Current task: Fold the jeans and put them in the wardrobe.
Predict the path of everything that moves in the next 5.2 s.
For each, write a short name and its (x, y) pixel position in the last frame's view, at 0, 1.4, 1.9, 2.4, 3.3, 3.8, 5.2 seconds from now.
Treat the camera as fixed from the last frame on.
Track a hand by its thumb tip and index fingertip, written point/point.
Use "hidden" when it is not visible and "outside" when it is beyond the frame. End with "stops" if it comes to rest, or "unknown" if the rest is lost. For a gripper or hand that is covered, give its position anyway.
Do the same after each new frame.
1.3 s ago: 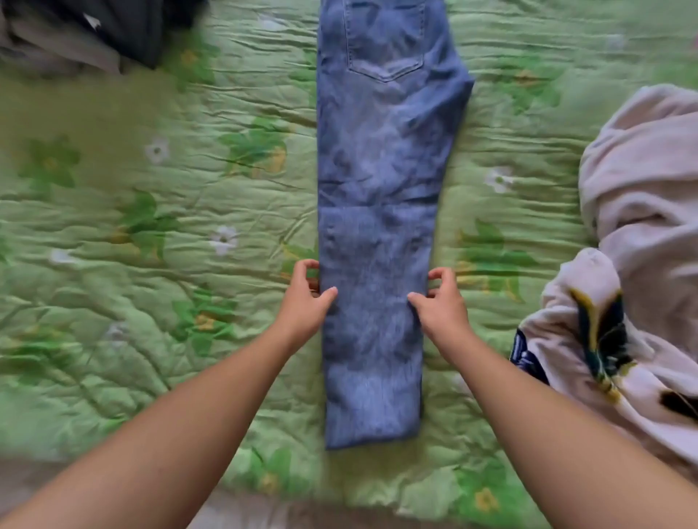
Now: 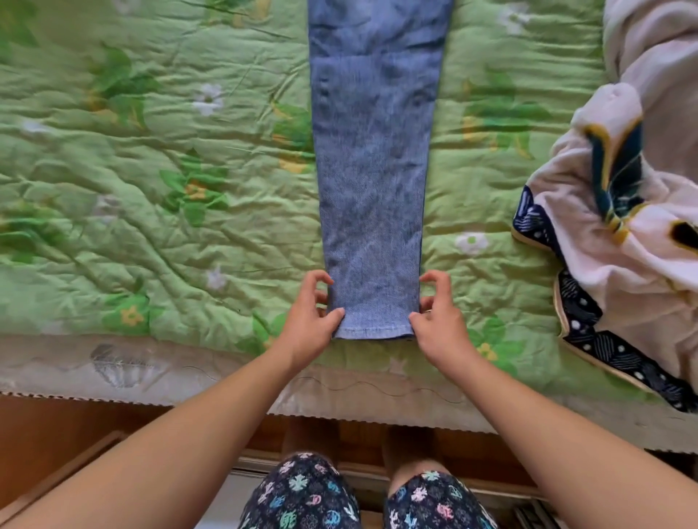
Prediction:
blue jeans: (373, 120) (376, 117) (377, 103) (379, 84) (377, 164) (376, 116) (377, 132)
left hand: (340, 309)/(335, 289) (334, 269)/(343, 264) (329, 210)/(341, 201) (337, 229)/(344, 225) (333, 269)/(337, 269) (330, 106)/(318, 104) (362, 101)/(342, 51)
right hand: (417, 316)/(415, 285) (396, 258)/(390, 263) (400, 214)/(394, 208) (400, 223)/(395, 222) (395, 270)/(393, 271) (390, 108)/(401, 101) (370, 110)/(387, 56)

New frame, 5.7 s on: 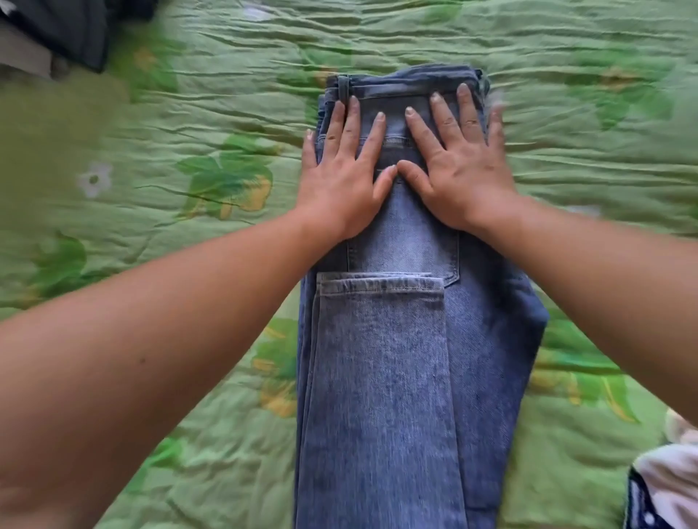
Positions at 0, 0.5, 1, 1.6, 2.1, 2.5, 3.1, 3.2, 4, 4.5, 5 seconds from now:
blue jeans: (398, 305) (398, 305) (398, 305) (399, 310) (401, 312) (397, 320) (397, 312) (399, 298) (401, 311) (397, 391) (398, 395)
left hand: (391, 167)/(375, 115) (388, 168)/(374, 113) (333, 233)/(327, 188) (336, 490)/(320, 439) outside (339, 389)/(320, 378) (328, 204)/(317, 201) (332, 149)/(317, 149) (326, 521)/(338, 496) outside (331, 387)/(336, 392)
right hand: (402, 161)/(417, 110) (409, 165)/(425, 109) (430, 237)/(441, 187) (455, 493)/(463, 446) outside (420, 396)/(438, 374) (406, 222)/(405, 216) (400, 162)/(399, 160) (442, 526)/outside outside (414, 407)/(411, 413)

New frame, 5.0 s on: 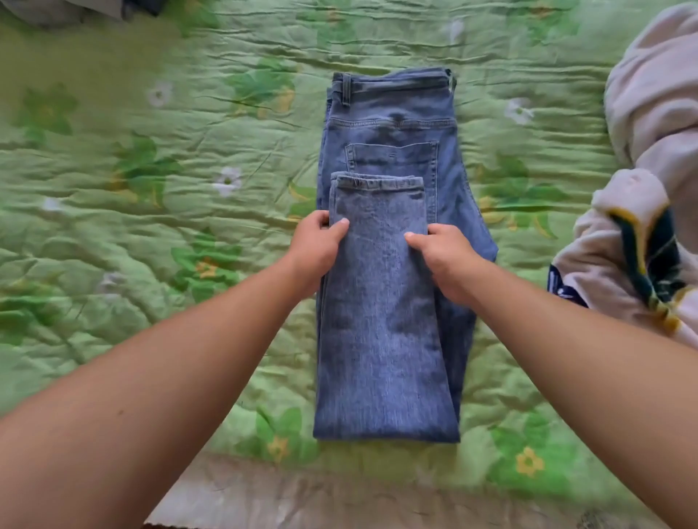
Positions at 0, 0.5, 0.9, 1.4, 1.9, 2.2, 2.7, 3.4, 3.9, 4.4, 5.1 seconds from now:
blue jeans: (393, 256) (398, 253) (396, 251) (392, 240) (394, 234) (393, 232) (393, 232) (393, 232) (393, 232) (396, 233) (396, 167)
left hand: (346, 218)/(349, 221) (339, 105)/(343, 101) (344, 119)/(345, 118) (345, 214)/(344, 214) (332, 329)/(339, 336) (325, 325)/(313, 302) (365, 269)/(353, 225) (371, 139)/(360, 101) (358, 274)/(345, 230) (301, 322)/(339, 297) (336, 187)/(339, 189)
right hand: (403, 236)/(402, 243) (406, 124)/(410, 126) (405, 137)/(411, 146) (404, 217)/(402, 217) (429, 345)/(435, 345) (431, 331)/(442, 299) (386, 280)/(402, 229) (390, 136)/(402, 97) (424, 260)/(442, 215) (475, 343)/(436, 297) (456, 193)/(449, 191)

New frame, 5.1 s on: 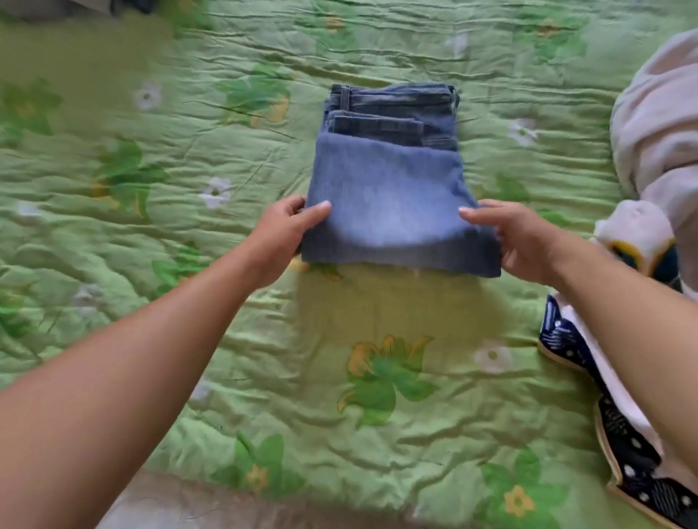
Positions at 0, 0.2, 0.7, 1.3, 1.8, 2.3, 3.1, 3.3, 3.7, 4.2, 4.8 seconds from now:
blue jeans: (393, 188) (395, 179) (392, 206) (394, 277) (395, 264) (385, 262) (385, 262) (389, 276) (388, 341) (410, 207) (402, 231)
left hand: (328, 207)/(332, 208) (329, 198)/(333, 191) (325, 230)/(331, 231) (319, 259)/(327, 254) (334, 216)/(322, 209) (359, 230)/(333, 172) (368, 205)/(357, 166) (362, 214)/(352, 181) (348, 266)/(340, 262) (337, 334)/(355, 278) (378, 243)/(374, 196)
right hand: (454, 220)/(447, 216) (455, 208)/(445, 190) (433, 256)/(428, 254) (443, 285)/(437, 282) (435, 215)/(446, 223) (399, 239)/(411, 194) (391, 201)/(402, 168) (397, 222)/(411, 186) (442, 293)/(456, 283) (458, 323)/(447, 270) (407, 242)/(421, 193)

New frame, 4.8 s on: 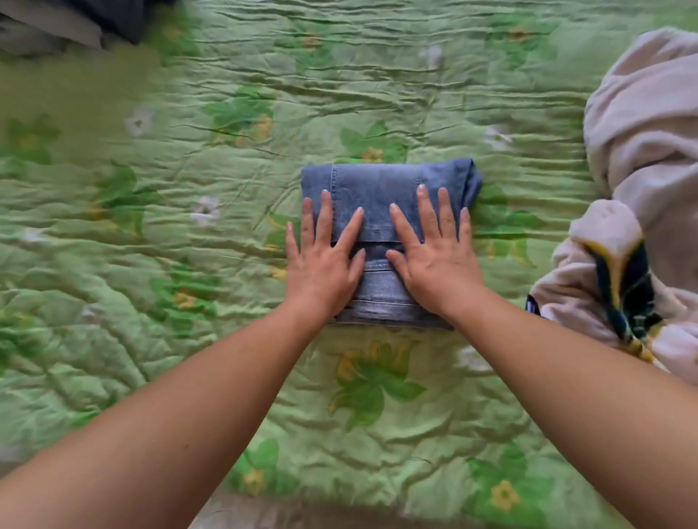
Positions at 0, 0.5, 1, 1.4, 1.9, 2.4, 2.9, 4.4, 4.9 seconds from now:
blue jeans: (384, 240) (384, 240) (384, 236) (384, 258) outside hidden hidden hidden hidden
left hand: (360, 252)/(355, 208) (364, 229)/(355, 194) (350, 230)/(331, 194) (337, 267)/(334, 215) (508, 495)/(563, 112) unknown
right hand: (388, 251)/(399, 203) (395, 223)/(402, 187) (406, 230)/(431, 197) (427, 272)/(421, 226) unknown

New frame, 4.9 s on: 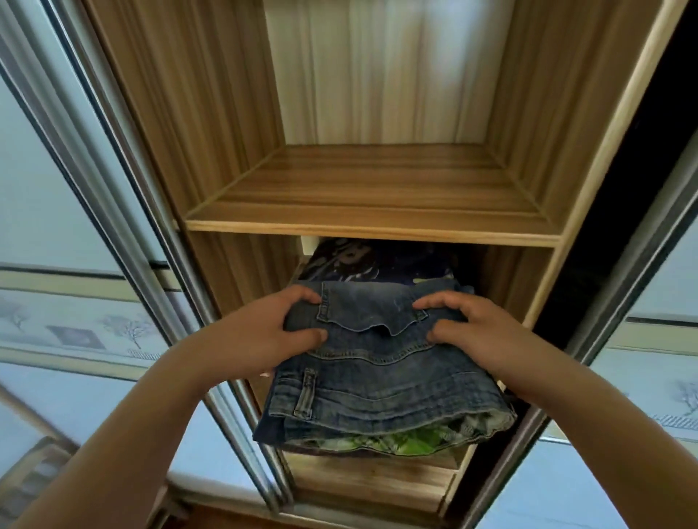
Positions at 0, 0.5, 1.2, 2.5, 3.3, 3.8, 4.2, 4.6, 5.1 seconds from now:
blue jeans: (380, 365) (412, 248) (426, 192) (340, 157) (320, 143) (313, 140) stops
left hand: (328, 331)/(327, 304) (353, 196)/(354, 181) (388, 176)/(388, 173) (313, 151)/(312, 144) (315, 172)/(300, 144) (306, 166)/(288, 136) (297, 167)/(280, 133) (280, 181)/(271, 190) (275, 243)/(264, 247)
right hand: (422, 329)/(408, 305) (472, 204)/(454, 185) (474, 174)/(462, 174) (371, 148)/(373, 147) (324, 173)/(337, 147) (315, 163)/(329, 142) (325, 164)/(347, 138) (344, 186)/(356, 191) (363, 233)/(389, 239)

